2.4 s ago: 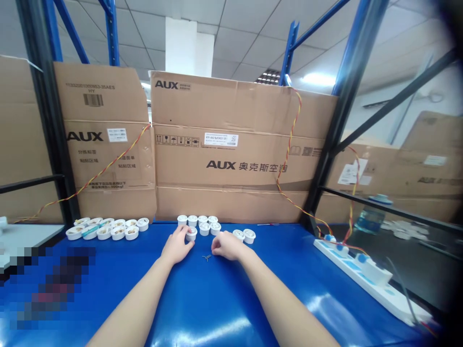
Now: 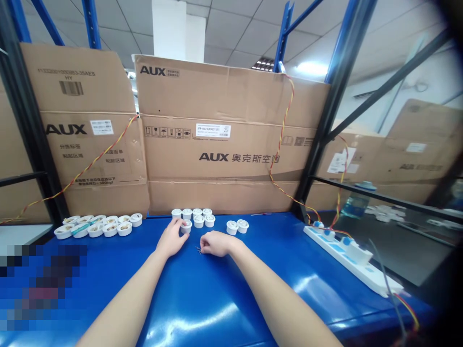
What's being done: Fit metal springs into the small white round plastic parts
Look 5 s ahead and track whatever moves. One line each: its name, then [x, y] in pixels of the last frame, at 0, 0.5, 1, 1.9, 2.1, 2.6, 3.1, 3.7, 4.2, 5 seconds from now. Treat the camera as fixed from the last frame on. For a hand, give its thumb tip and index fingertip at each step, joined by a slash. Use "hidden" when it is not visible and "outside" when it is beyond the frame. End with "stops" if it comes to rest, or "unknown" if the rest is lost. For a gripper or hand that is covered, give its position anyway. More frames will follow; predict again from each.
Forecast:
small white round plastic part: [186, 226] [187, 226] [186, 226] [185, 225] [186, 225] [185, 227] [192, 228] [194, 229] [194, 227] [220, 227]
small white round plastic part: [242, 226] [242, 226] [242, 226] [242, 226] [242, 226] [255, 230] stops
left hand: [187, 233]/[187, 227] [190, 230]/[192, 229] [199, 236]/[201, 237] [188, 232]/[186, 217] [189, 235]/[188, 220] [187, 233]/[188, 225] [192, 232]/[197, 219] stops
right hand: [204, 252]/[203, 253] [203, 245]/[202, 248] [200, 237]/[200, 241] [209, 218]/[208, 221] [216, 218]/[215, 219] [235, 220]/[233, 220] [198, 226]/[198, 228] [196, 228]/[198, 230] [192, 231]/[196, 224] [226, 226]/[234, 222]

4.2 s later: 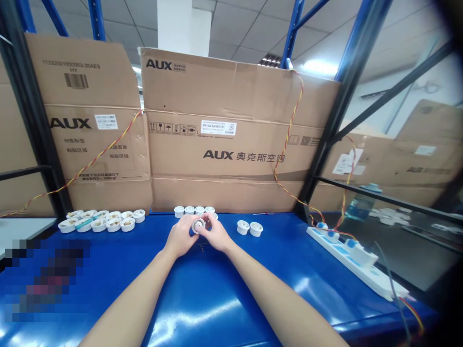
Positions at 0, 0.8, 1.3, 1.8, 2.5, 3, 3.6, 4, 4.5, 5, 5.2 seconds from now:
small white round plastic part: [198, 226] [223, 226] [237, 227] stops
small white round plastic part: [202, 219] [202, 219] [192, 225] [191, 226] [192, 226] [192, 227] [192, 229] [192, 228] [192, 226] [191, 227] [189, 223]
left hand: [197, 231]/[201, 219] [196, 231]/[198, 220] [192, 234]/[195, 220] [193, 234]/[195, 222] [193, 234]/[195, 222] [200, 232]/[204, 230] [198, 228]/[197, 232] [198, 228]/[198, 231] [196, 231]/[194, 217] [194, 231]/[191, 226] [192, 227]/[189, 221]
right hand: [195, 229]/[199, 222] [229, 225]/[236, 222] [203, 229]/[198, 221] [208, 244]/[206, 243] [211, 243]/[209, 245] [201, 230]/[200, 233] [200, 228]/[200, 230] [200, 227]/[200, 230] [203, 225]/[204, 232] [200, 230]/[200, 233] [200, 229]/[200, 232]

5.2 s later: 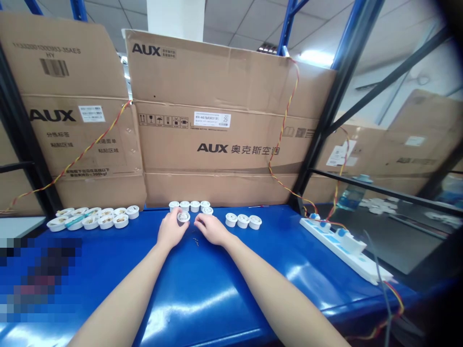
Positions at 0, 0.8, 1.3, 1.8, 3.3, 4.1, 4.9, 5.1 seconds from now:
small white round plastic part: [184, 218] [190, 221] [191, 222] [192, 222] [175, 211] [184, 215] stops
left hand: [186, 222]/[183, 215] [191, 227]/[193, 215] [193, 227]/[194, 217] [194, 228]/[195, 219] [180, 215]/[177, 207] [186, 220]/[185, 207] [181, 222]/[191, 211] [180, 224]/[192, 220]

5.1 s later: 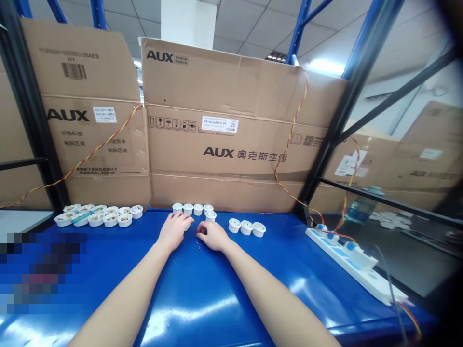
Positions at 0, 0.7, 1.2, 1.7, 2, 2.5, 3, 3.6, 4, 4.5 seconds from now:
small white round plastic part: [188, 220] [185, 222] [185, 223] [187, 224] [188, 224] [188, 226] stops
left hand: [183, 226]/[194, 223] [181, 226]/[188, 215] [186, 229]/[187, 216] [188, 229]/[191, 218] [191, 229]/[195, 222] [192, 230]/[195, 226] [193, 233]/[196, 230] stops

